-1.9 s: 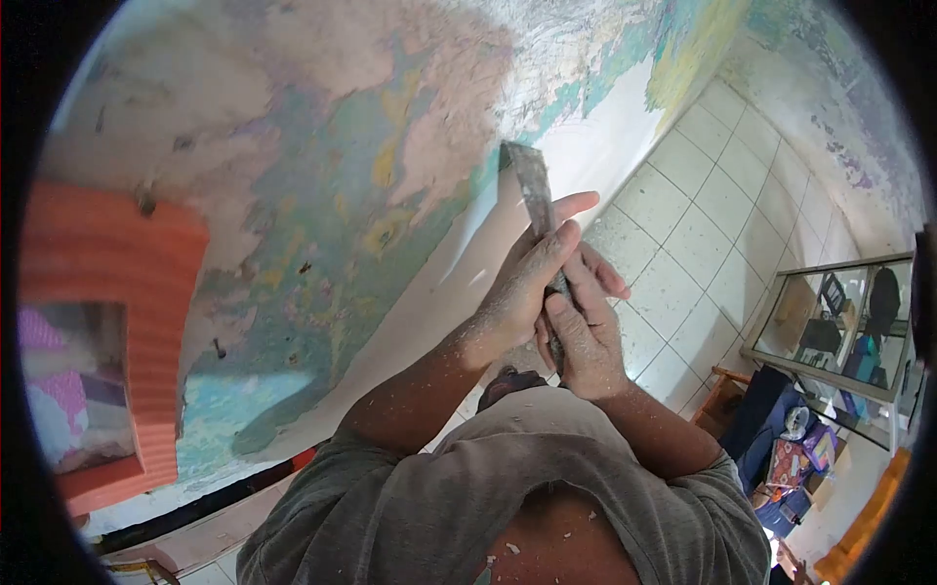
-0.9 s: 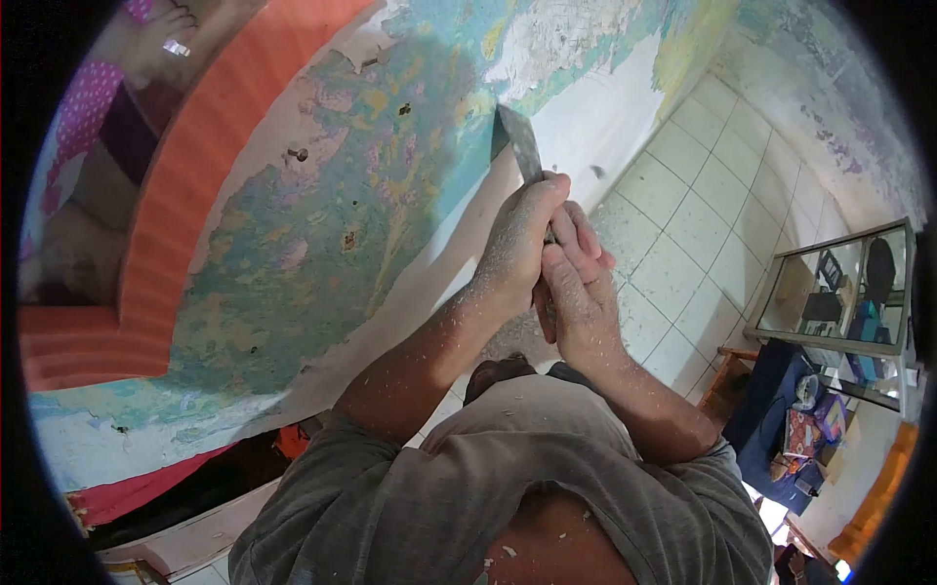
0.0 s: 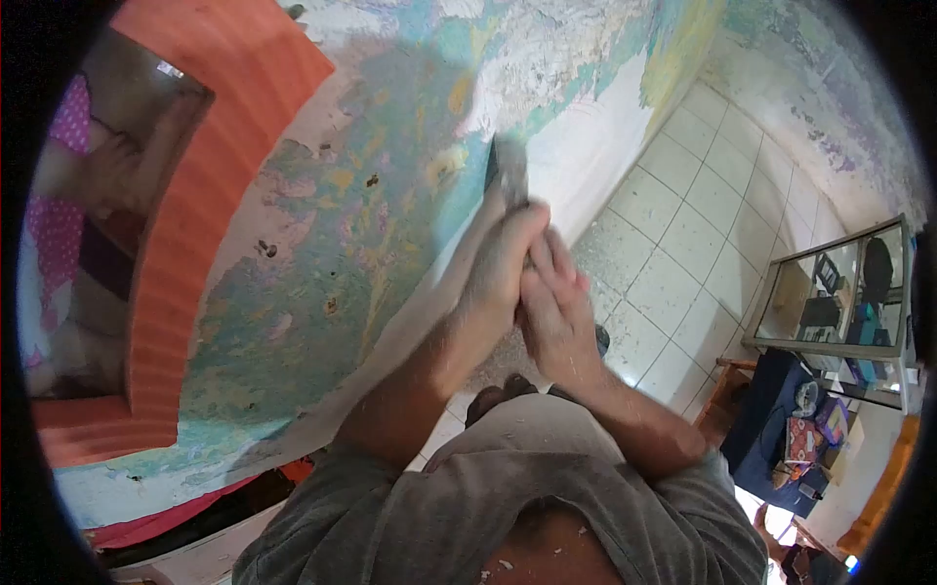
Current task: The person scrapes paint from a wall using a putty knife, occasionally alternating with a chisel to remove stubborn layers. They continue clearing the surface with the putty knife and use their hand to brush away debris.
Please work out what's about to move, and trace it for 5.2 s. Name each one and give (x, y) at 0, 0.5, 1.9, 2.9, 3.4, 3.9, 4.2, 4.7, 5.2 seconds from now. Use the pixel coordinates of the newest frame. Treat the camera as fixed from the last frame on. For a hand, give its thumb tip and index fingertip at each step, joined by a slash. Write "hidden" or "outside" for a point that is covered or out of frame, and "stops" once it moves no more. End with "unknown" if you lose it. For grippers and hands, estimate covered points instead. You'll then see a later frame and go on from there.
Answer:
metal putty knife: (520, 212) (555, 178) (590, 116) (588, 150) (529, 233) (521, 208) (532, 220) (555, 156) (512, 234)
left hand: (550, 209)/(560, 238) (580, 180)/(595, 208) (621, 110)/(624, 135) (611, 141)/(612, 157) (561, 228)/(564, 246) (541, 194)/(552, 224) (551, 194)/(563, 226) (585, 150)/(589, 175) (552, 213)/(558, 227)
right hand: (524, 274)/(521, 224) (560, 265)/(558, 213) (598, 186)/(585, 153) (607, 194)/(591, 170) (546, 304)/(546, 245) (529, 297)/(538, 229) (544, 238)/(535, 190) (567, 216)/(556, 175) (512, 290)/(521, 220)

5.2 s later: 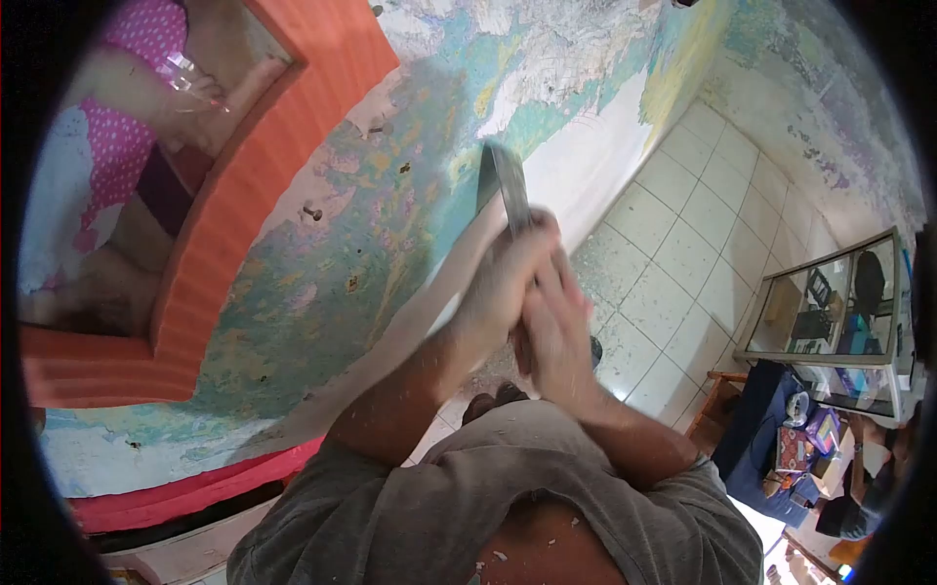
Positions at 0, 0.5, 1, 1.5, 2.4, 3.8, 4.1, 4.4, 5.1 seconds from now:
metal putty knife: (521, 228) (532, 195) (530, 225) (521, 166) (519, 184) (535, 137) (538, 188) (544, 196) (598, 231)
left hand: (558, 209)/(562, 224) (563, 189)/(562, 200) (560, 224)/(567, 241) (545, 179)/(550, 194) (552, 174)/(562, 207) (562, 127)/(588, 182) (572, 175)/(580, 215) (572, 167)/(581, 205) (573, 211)/(571, 205)
right hand: (519, 279)/(529, 217) (537, 250)/(530, 214) (542, 295)/(536, 244) (527, 236)/(516, 200) (538, 246)/(525, 193) (553, 190)/(523, 166) (567, 229)/(556, 178) (560, 229)/(560, 174) (602, 264)/(603, 231)

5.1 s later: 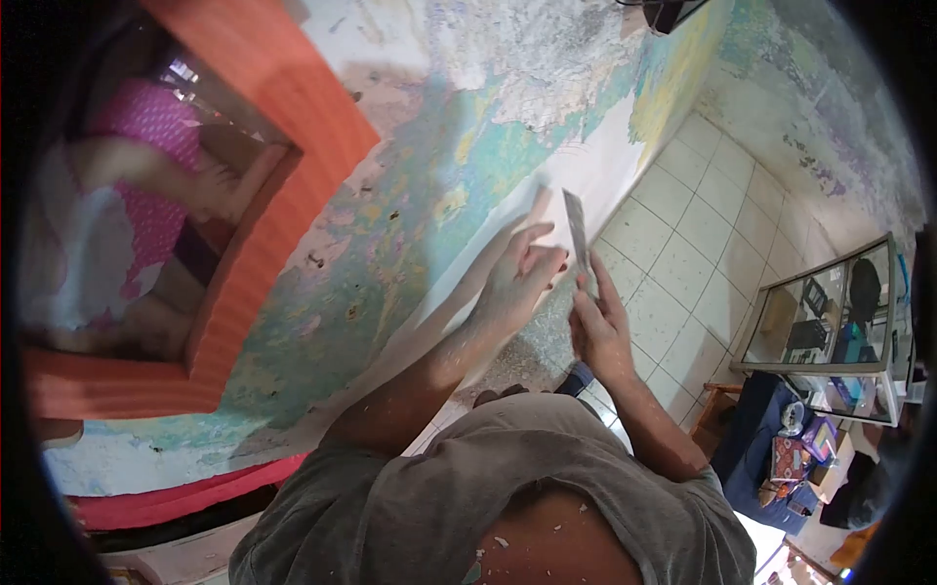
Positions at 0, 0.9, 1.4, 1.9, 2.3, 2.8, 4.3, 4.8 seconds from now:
metal putty knife: (581, 260) (539, 364) (521, 379) (495, 388) (427, 421) (264, 449) (256, 474) (263, 476)
left hand: (554, 245)/(555, 237) (409, 397)/(411, 374) (221, 498)/(179, 497) (290, 456)/(240, 454) (267, 448)/(216, 441) (221, 454)/(266, 425) (202, 481)/(233, 445) (212, 488)/(241, 458)
right hand: (584, 292)/(587, 260) (530, 404)/(542, 368) (529, 421)/(529, 379) (529, 424)/(508, 379) (460, 468)/(427, 408) (329, 482)/(273, 420) (340, 500)/(277, 451) (339, 497)/(291, 458)

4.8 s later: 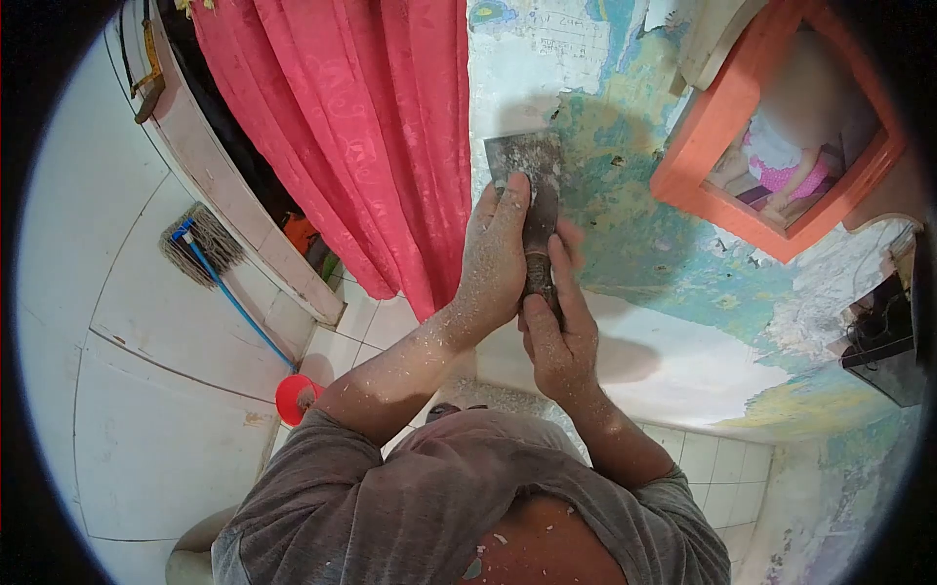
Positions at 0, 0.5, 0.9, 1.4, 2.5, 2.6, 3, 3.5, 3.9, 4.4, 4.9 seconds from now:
metal putty knife: (534, 227) (533, 195) (526, 204) (527, 219) (541, 217) (540, 192) (539, 189) (548, 165) (541, 167) (552, 185) (569, 78)
left hand: (514, 170)/(547, 202) (509, 130)/(525, 160) (504, 141)/(532, 177) (504, 148)/(538, 187) (516, 134)/(549, 180) (521, 124)/(553, 170) (515, 123)/(541, 156) (524, 95)/(561, 141) (523, 101)/(556, 142) (528, 97)/(559, 141) (541, 11)/(583, 63)
right hand: (535, 306)/(546, 250) (533, 266)/(543, 200) (516, 291)/(529, 228) (520, 283)/(536, 218) (530, 295)/(550, 225) (529, 272)/(547, 197) (532, 268)/(553, 197) (538, 252)/(553, 177) (527, 252)/(547, 176) (546, 260)/(566, 182) (558, 183)/(576, 98)

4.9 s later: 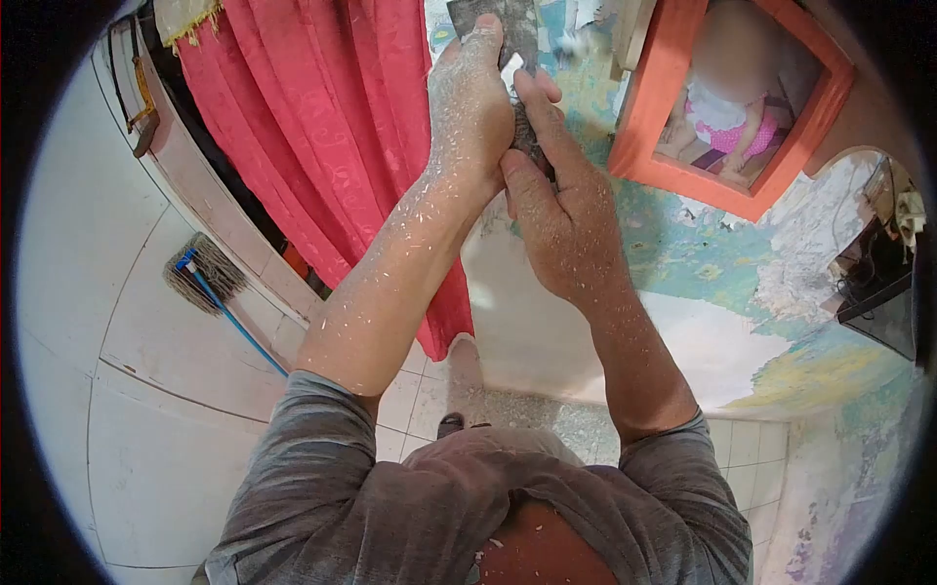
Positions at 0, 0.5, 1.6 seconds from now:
metal putty knife: (515, 80) (532, 132) (558, 67)
left hand: (484, 27)/(527, 66) (507, 76)/(541, 103) (536, 5)/(577, 43)
right hand: (517, 170)/(524, 97) (540, 216)/(545, 148) (558, 149)/(574, 77)

